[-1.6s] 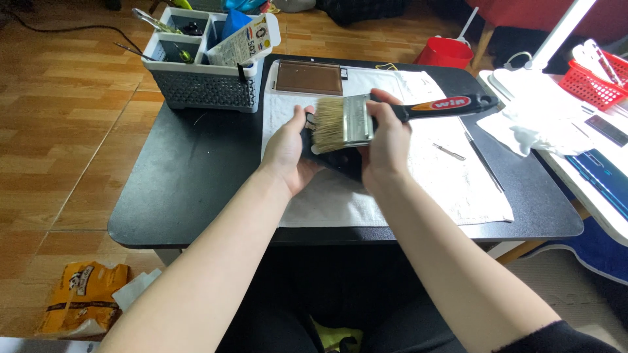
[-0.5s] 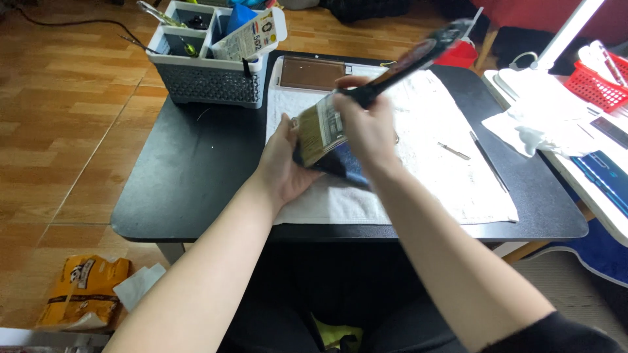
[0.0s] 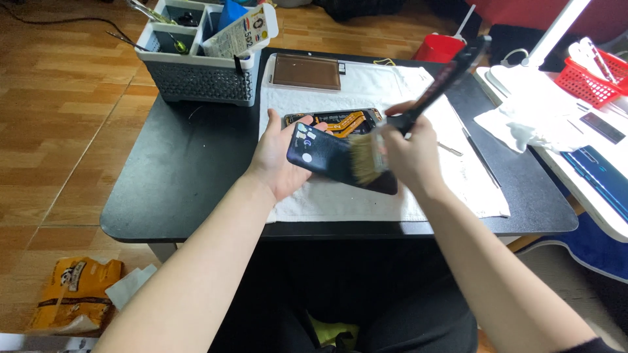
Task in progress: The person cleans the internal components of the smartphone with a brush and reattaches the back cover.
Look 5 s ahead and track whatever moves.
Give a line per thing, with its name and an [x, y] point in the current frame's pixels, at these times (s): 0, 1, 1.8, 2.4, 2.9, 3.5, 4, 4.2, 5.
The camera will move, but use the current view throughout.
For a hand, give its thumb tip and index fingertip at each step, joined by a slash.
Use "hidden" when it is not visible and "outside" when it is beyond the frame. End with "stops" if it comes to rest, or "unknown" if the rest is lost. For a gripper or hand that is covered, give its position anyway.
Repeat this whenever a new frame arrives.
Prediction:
paintbrush with black handle: [406, 121] [405, 121] [363, 122] [415, 109] [396, 120] [386, 86] [429, 134] [465, 134] [380, 82]
iridescent phone back cover: [341, 160] [340, 161] [339, 166] [342, 157] [340, 160] [342, 159] [339, 160] [346, 155] [321, 149]
left hand: [268, 110]/[309, 116] [257, 113]/[310, 116] [263, 111]/[310, 118] [291, 109]/[309, 115] [289, 113]/[311, 119] [291, 112]/[312, 115] [302, 122]/[312, 118] [306, 119]/[314, 116] [280, 90]/[284, 109]
right hand: [388, 129]/[384, 113] [387, 129]/[380, 117] [340, 132]/[335, 114] [397, 123]/[394, 113] [373, 129]/[368, 122] [365, 95]/[365, 87] [401, 143]/[396, 133] [438, 144]/[430, 133] [352, 68]/[355, 77]

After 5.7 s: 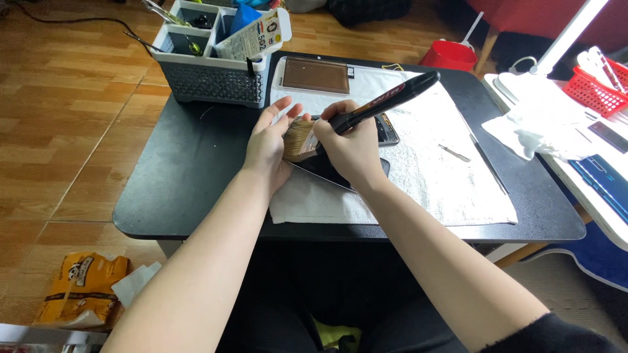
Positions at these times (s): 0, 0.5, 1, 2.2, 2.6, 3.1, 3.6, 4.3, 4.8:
paintbrush with black handle: [345, 122] [352, 125] [395, 136] [339, 96] [410, 129] [404, 86] [368, 124] [432, 107] [358, 117]
left hand: [283, 115]/[288, 99] [290, 132]/[290, 97] [285, 126]/[288, 96] [296, 130]/[292, 101] [288, 130]/[290, 98] stops
right hand: [320, 126]/[322, 119] [328, 132]/[328, 123] [366, 146]/[366, 136] [312, 99]/[314, 93] [379, 140]/[381, 130] [375, 95]/[373, 90] [341, 131]/[340, 124] [397, 125]/[399, 117] [334, 125]/[333, 115]

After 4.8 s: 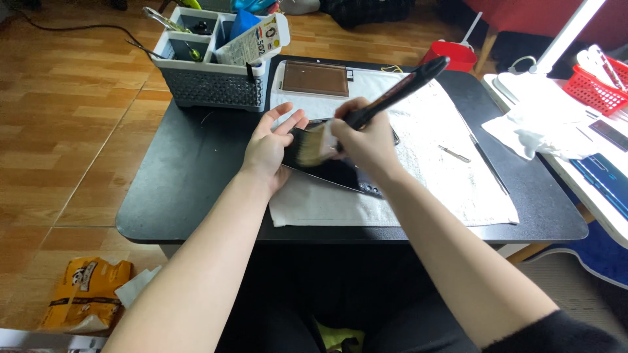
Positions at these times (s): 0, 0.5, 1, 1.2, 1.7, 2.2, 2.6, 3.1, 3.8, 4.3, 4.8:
paintbrush with black handle: [356, 119] [488, 126] [543, 147] [523, 156] [512, 159] [515, 166] stops
iridescent phone back cover: [333, 167] [331, 161] [328, 163] [329, 163] [330, 164] [342, 148] [357, 120] [386, 103] [364, 111] [342, 122] [345, 125]
left hand: [289, 138]/[290, 104] [282, 143]/[287, 106] [280, 140]/[283, 107] [281, 140]/[284, 107] [283, 140]/[284, 108] [292, 127]/[294, 99] [315, 78]/[314, 70] [358, 134]/[342, 116] [338, 150]/[316, 92] [321, 161]/[302, 107] [322, 163]/[301, 112]
right hand: [333, 127]/[333, 117] [463, 144]/[455, 129] [517, 143]/[522, 138] [502, 152]/[519, 137] [499, 156]/[504, 146] [330, 186]/[345, 109] [340, 105]/[339, 91] [411, 78]/[384, 93] [377, 111]/[380, 95] [377, 105]/[382, 123] [388, 108]/[389, 122]

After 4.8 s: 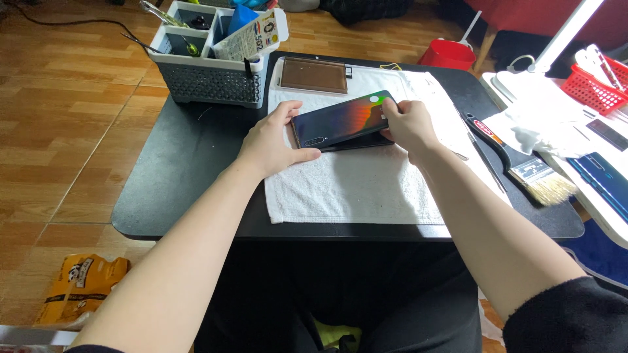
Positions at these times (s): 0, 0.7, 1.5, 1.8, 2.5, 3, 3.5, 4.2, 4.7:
left hand: [321, 157]/[300, 106] [317, 141]/[304, 120] [301, 136]/[301, 120] [302, 136]/[307, 122] [286, 133]/[288, 108] [284, 138]/[286, 132] [283, 131]/[281, 136] [272, 111]/[280, 108] [318, 108]/[311, 101]
right hand: [387, 103]/[387, 117] [369, 113]/[389, 121] [371, 111]/[392, 120] [371, 115]/[392, 121] [370, 118]/[391, 121] stops

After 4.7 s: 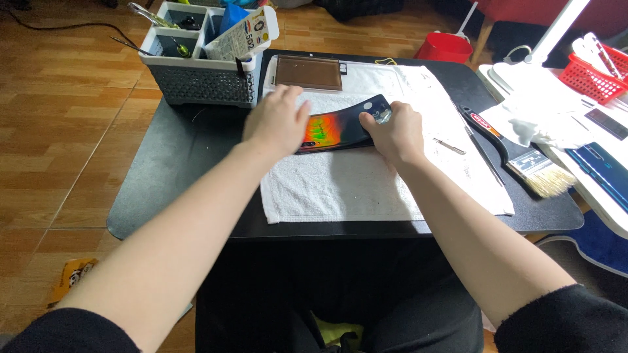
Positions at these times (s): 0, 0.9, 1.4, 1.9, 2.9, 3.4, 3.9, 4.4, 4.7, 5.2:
iridescent phone back cover: [341, 126] [346, 126] [360, 132] [369, 128] [332, 130] [333, 131] [331, 131] [331, 134] [336, 134] [331, 127]
smartphone body with orange flex cables: [343, 146] [343, 146] hidden hidden hidden hidden hidden hidden [338, 144] [331, 136]
left hand: [309, 105]/[303, 97] [337, 125]/[320, 111] [338, 142]/[328, 110] [337, 132]/[321, 112] [333, 135]/[321, 112] [333, 132]/[322, 108] [331, 130]/[323, 112] [328, 128]/[323, 109] [329, 128]/[324, 113] [299, 95]/[292, 104]
right hand: [367, 117]/[390, 116] [372, 115]/[391, 123] [299, 74]/[297, 58] [318, 72]/[317, 67] [322, 117]/[333, 90] [324, 108]/[335, 92] [330, 113]/[334, 103] [333, 120]/[339, 116] [338, 108]/[341, 115] [350, 95]/[360, 121]

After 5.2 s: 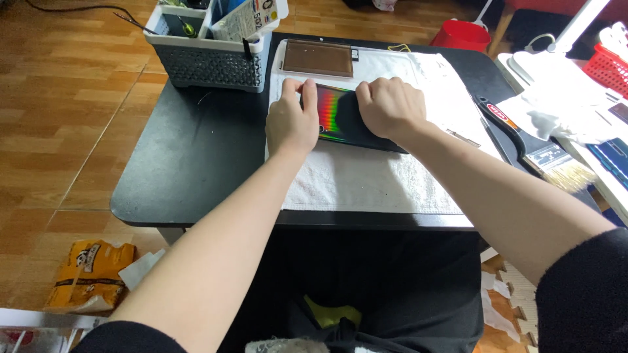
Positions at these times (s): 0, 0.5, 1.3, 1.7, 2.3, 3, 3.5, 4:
iridescent phone back cover: [345, 118] [345, 125] [346, 120] [347, 125] [355, 133] stops
smartphone body with orange flex cables: [345, 127] [345, 132] [346, 127] [347, 131] [355, 137] stops
left hand: [314, 83]/[305, 92] [317, 90]/[310, 105] [311, 84]/[323, 96] [313, 91]/[313, 103] [312, 93]/[308, 117] stops
right hand: [367, 84]/[375, 113] [361, 93]/[370, 125] [343, 86]/[365, 116] [345, 93]/[365, 122] [396, 52]/[394, 33] [404, 133]/[389, 123] [391, 131]/[388, 125] [385, 135]/[385, 118]

